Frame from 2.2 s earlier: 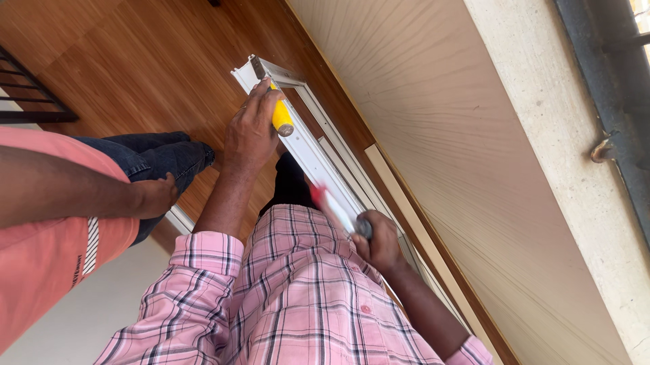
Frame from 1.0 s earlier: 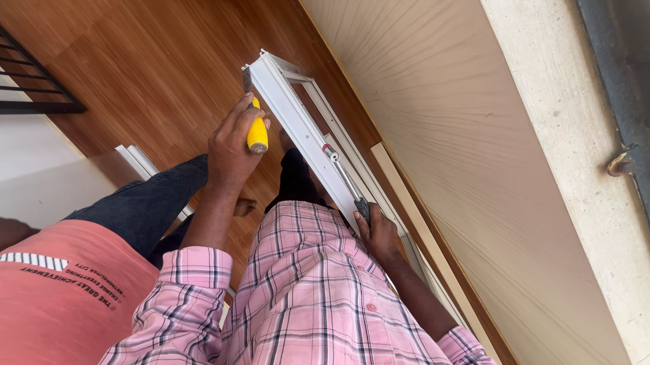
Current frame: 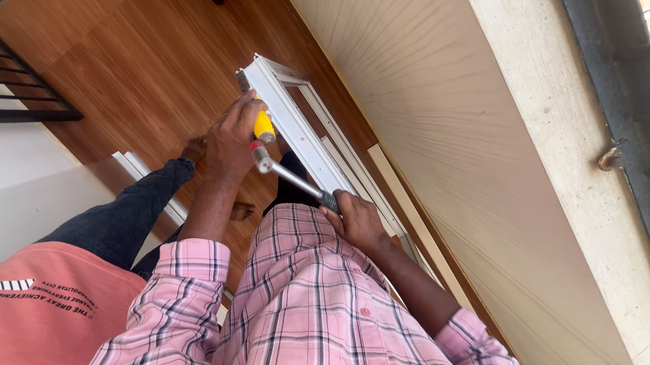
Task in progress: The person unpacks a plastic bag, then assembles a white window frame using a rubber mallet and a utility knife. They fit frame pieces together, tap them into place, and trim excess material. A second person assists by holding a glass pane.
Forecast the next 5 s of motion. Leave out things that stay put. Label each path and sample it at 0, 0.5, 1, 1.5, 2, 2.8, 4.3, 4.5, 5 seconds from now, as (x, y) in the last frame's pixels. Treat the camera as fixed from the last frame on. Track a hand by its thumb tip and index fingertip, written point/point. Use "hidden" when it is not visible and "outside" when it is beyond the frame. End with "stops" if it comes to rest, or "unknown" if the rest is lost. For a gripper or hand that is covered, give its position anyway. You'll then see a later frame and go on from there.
yellow-handled chisel: (260, 118) (255, 110) (249, 108) (236, 138) (229, 104) (242, 113) (253, 114) (256, 113) (250, 98)
red-tipped mallet with steel shaft: (297, 181) (292, 170) (291, 165) (303, 209) (320, 182) (322, 184) (321, 180) (319, 180) (309, 182)
left hand: (270, 129)/(261, 105) (263, 125)/(257, 100) (262, 112)/(252, 98) (250, 134)/(237, 119) (247, 102)/(234, 89) (257, 109)/(247, 100) (260, 120)/(258, 104) (260, 120)/(259, 98) (251, 113)/(249, 85)
right hand: (320, 220)/(335, 205) (315, 206)/(329, 192) (313, 200)/(328, 189) (321, 212)/(335, 197) (336, 211)/(348, 201) (335, 213)/(346, 202) (336, 207)/(347, 195) (335, 208)/(346, 196) (323, 195)/(335, 183)

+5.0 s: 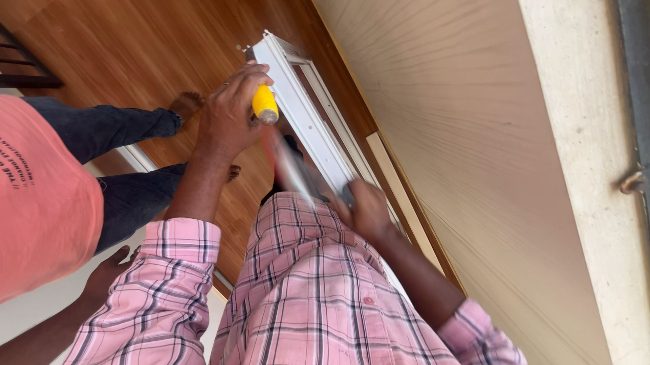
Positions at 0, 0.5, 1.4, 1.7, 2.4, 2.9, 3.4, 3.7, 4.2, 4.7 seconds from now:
yellow-handled chisel: (262, 97) (234, 69) (243, 45) (252, 67) (220, 62) (252, 22) (248, 26) (247, 34) (194, 10) (259, 120)
red-tipped mallet with steel shaft: (320, 191) (337, 163) (337, 173) (337, 171) (332, 155) (346, 180) (348, 185) (348, 188) (349, 191) (350, 184)
white window frame: (357, 198) (357, 198) (357, 198) (357, 198) (357, 198) (364, 206) (366, 213) (368, 222) (374, 235) (378, 235)
left hand: (261, 113)/(263, 84) (255, 74)/(238, 53) (267, 56)/(253, 31) (273, 71)/(262, 48) (237, 62)/(228, 42) (263, 38)/(262, 26) (265, 38)/(267, 32) (255, 46)/(256, 39) (226, 25)/outside (266, 132)/(271, 109)
right hand: (334, 205)/(346, 192) (345, 197)/(356, 191) (347, 206)/(359, 204) (345, 204)/(358, 201) (340, 194)/(355, 184) (349, 217)/(360, 218) (349, 217)/(359, 218) (348, 219)/(358, 218) (348, 220)/(359, 219) (351, 214)/(362, 214)

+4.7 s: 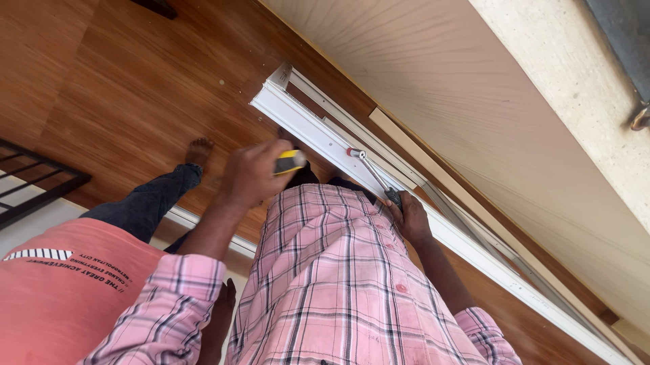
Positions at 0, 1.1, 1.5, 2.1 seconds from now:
yellow-handled chisel: (284, 162) (434, 223) (540, 292) (575, 282)
red-tipped mallet with steel shaft: (377, 175) (432, 343) (473, 356) outside
white window frame: (416, 208) (478, 255) (557, 301) (580, 300)
left hand: (294, 169)/(291, 149) (425, 229)/(439, 220) (531, 297)/(547, 290) (570, 287)/(578, 279)
right hand: (387, 203)/(397, 198) (419, 345)/(408, 343) (465, 360)/(453, 356) outside

